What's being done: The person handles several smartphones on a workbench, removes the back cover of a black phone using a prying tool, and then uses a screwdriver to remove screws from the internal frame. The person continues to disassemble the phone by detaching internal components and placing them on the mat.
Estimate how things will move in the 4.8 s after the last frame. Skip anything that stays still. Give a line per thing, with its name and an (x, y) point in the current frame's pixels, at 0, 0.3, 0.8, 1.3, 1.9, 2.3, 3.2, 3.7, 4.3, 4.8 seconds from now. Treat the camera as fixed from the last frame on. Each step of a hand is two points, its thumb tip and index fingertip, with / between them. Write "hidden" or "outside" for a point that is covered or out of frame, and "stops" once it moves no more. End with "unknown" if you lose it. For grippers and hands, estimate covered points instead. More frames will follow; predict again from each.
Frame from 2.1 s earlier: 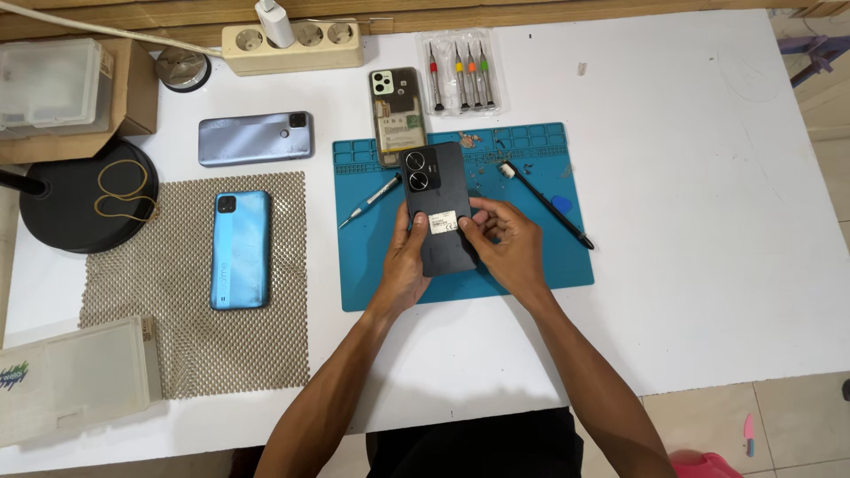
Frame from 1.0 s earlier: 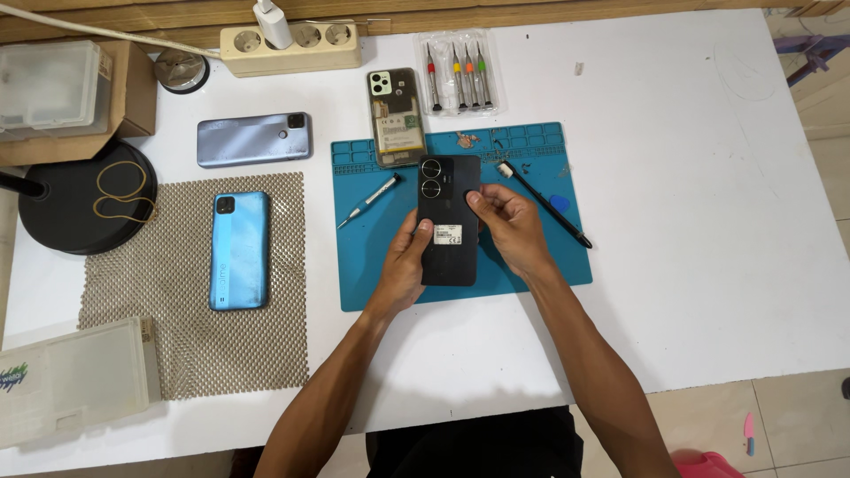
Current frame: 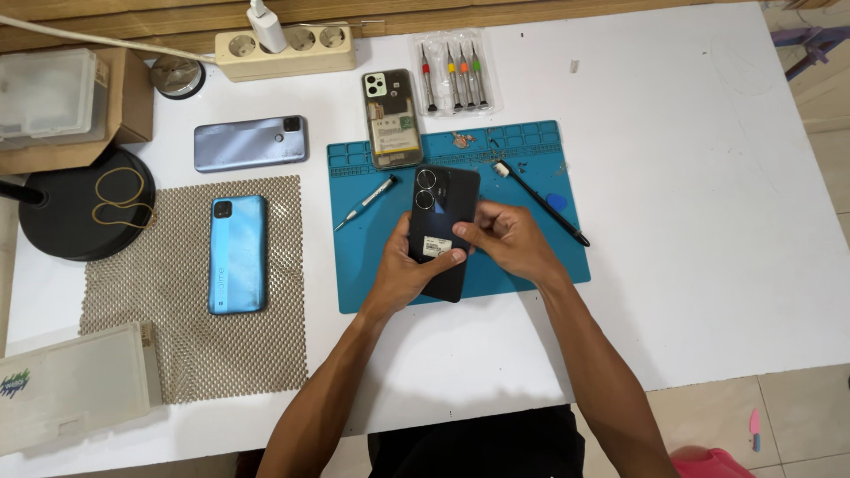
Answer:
black smartphone: (442, 232) (444, 232) (451, 232) (457, 232) (451, 233) (454, 238) (425, 233) (445, 222) stops
left hand: (460, 252)/(443, 219) (460, 251)/(443, 219) (469, 259)/(447, 222) (440, 227)/(447, 235) (441, 231)/(446, 237) (430, 228)/(468, 227) (441, 255)/(424, 210) (433, 234)/(427, 195) (429, 229)/(427, 196) (432, 226)/(422, 192)
right hand: (458, 228)/(470, 238) (461, 219)/(471, 235) (472, 204)/(463, 202) (470, 190)/(479, 168) (433, 185)/(445, 188) (431, 187)/(442, 190) (420, 210)/(430, 180) (463, 184)/(455, 173) (451, 211)/(446, 189) (453, 208)/(447, 189)

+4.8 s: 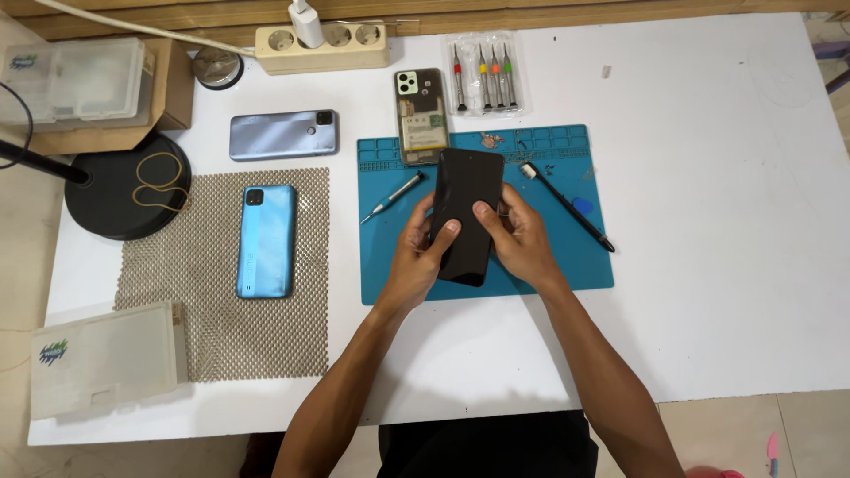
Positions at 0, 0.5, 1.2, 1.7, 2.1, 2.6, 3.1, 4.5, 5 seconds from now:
black smartphone: (466, 216) (451, 206) (290, 208) (198, 234) (202, 232) (209, 234) (204, 243) stops
lavender smartphone: (283, 134) (283, 134) (283, 134) (283, 134) (283, 134) (283, 134) (276, 123) (449, 187) (460, 203)
left hand: (457, 223)/(449, 189) (438, 217)/(426, 187) (255, 224)/(240, 201) (158, 250)/(140, 227) (163, 244)/(147, 230) (176, 241)/(127, 220) (215, 146)/(185, 136) (450, 222)/(448, 205) (457, 227)/(455, 230)
right hand: (480, 206)/(475, 187) (458, 227)/(462, 201) (283, 239)/(292, 213) (256, 256)/(272, 262) (251, 259)/(262, 256) (259, 245)/(263, 244) (299, 148)/(301, 122) (450, 161)/(460, 130) (483, 204)/(477, 174)

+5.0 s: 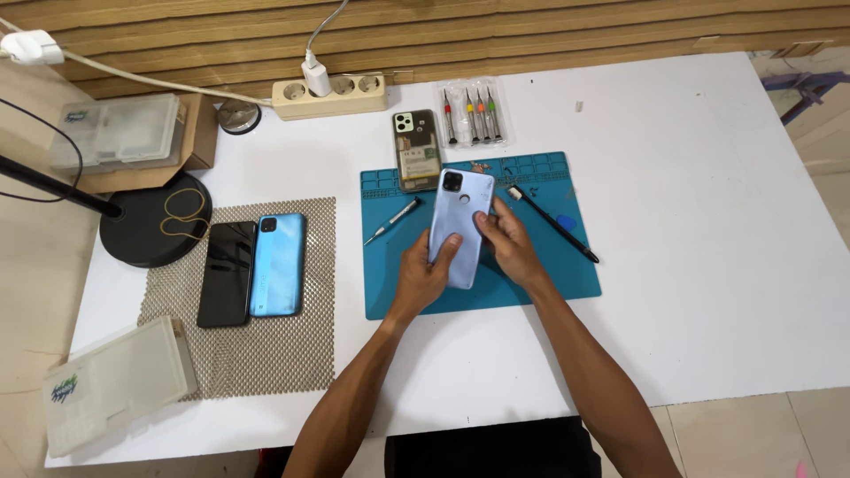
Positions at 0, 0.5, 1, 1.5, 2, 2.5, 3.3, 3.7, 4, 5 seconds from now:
right hand: (479, 217)/(472, 192) (475, 217)/(467, 202) (474, 219)/(466, 204) (475, 218)/(465, 208) (474, 218)/(466, 205) (474, 215)/(466, 211) (472, 220)/(472, 198) (483, 211)/(474, 205) (480, 210)/(474, 203) (481, 206)/(478, 198)

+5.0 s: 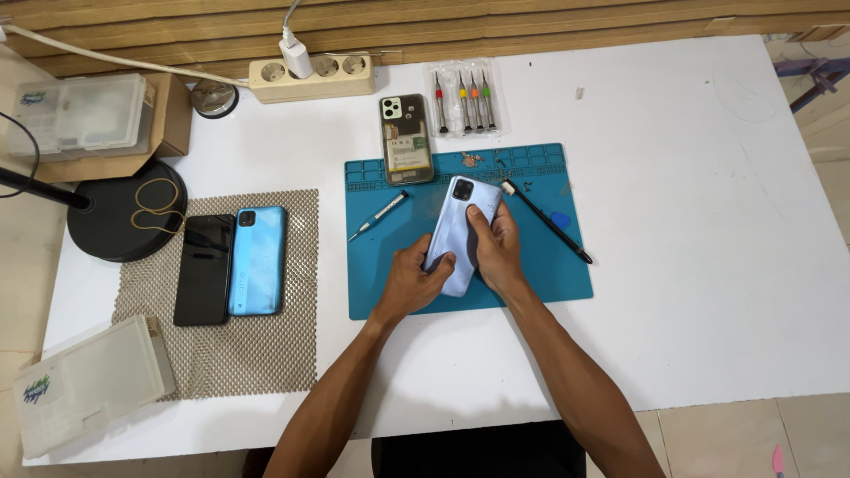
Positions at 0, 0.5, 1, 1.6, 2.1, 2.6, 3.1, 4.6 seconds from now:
lavender smartphone: (462, 235) (459, 233) (458, 232) (466, 226) (468, 229) (470, 232) (476, 223) (561, 221)
left hand: (452, 256)/(443, 260) (452, 254)/(446, 257) (448, 252)/(447, 251) (473, 275)/(461, 228) (482, 290)/(460, 227) (485, 297)/(463, 227) (478, 281)/(445, 220) (402, 229)/(389, 207)
right hand: (472, 209)/(469, 199) (478, 204)/(466, 197) (469, 213)/(461, 199) (466, 232)/(481, 180) (474, 245)/(470, 181) (472, 240)/(453, 195) (507, 225)/(471, 183) (590, 190)/(539, 180)

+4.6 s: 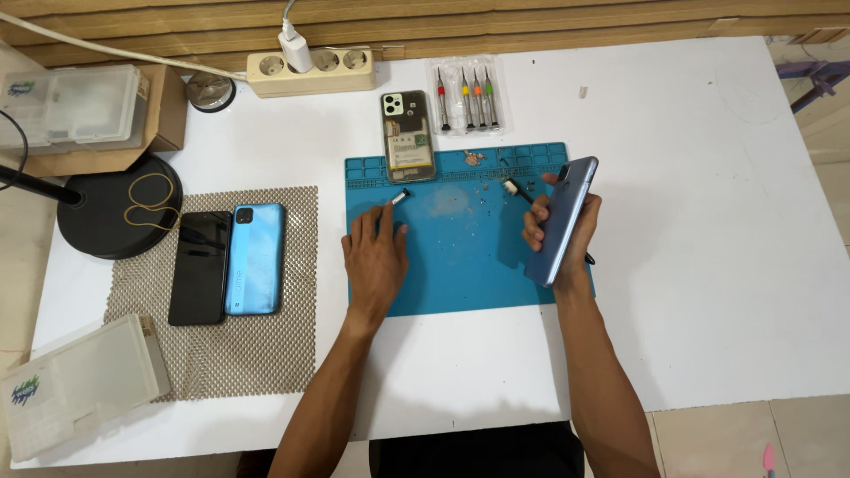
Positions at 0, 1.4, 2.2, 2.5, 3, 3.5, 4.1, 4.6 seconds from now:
lavender smartphone: (563, 222) (504, 231) (506, 224) (506, 225) (507, 228) (482, 240) stops
silver screwdriver: (389, 207) (418, 226) (394, 224) stops
yellow-banded screwdriver: (466, 100) (466, 100) (466, 100) (470, 93) (448, 130) (440, 223) (439, 217) (445, 214)
left hand: (402, 228)/(389, 206) (414, 232)/(412, 221) (474, 106)/(455, 114) (482, 102)/(463, 114) (447, 134)/(456, 139) (452, 214)/(459, 207) (458, 211)/(460, 201) (448, 219)/(452, 205)
right hand: (593, 191)/(541, 181) (509, 195)/(511, 189) (510, 187)/(519, 183) (506, 189)/(522, 182) (512, 192)/(522, 165) (483, 202)/(481, 171) (479, 210)/(484, 175) (475, 212)/(494, 174)

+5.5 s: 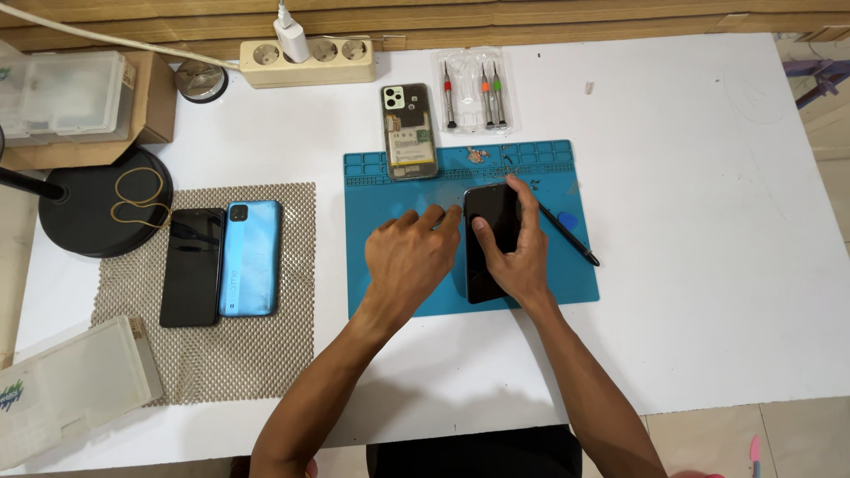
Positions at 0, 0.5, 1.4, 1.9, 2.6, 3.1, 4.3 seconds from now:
lavender smartphone: (490, 243) (487, 247) (489, 252) (493, 253) (487, 262) (494, 241) (492, 240)
yellow-banded screwdriver: hidden hidden hidden (459, 224) (450, 231) (362, 188) (368, 209)
left hand: (443, 225)/(450, 209) (451, 227)/(446, 215) (462, 225)/(461, 214) (470, 223)/(467, 223) (474, 228)/(456, 243) (371, 186)/(370, 194) (455, 203)/(458, 207)
right hand: (476, 222)/(509, 179) (464, 231)/(505, 180) (471, 228)/(508, 182) (481, 228)/(504, 181) (479, 232)/(486, 189) (470, 219)/(514, 171) (467, 223)/(511, 173)

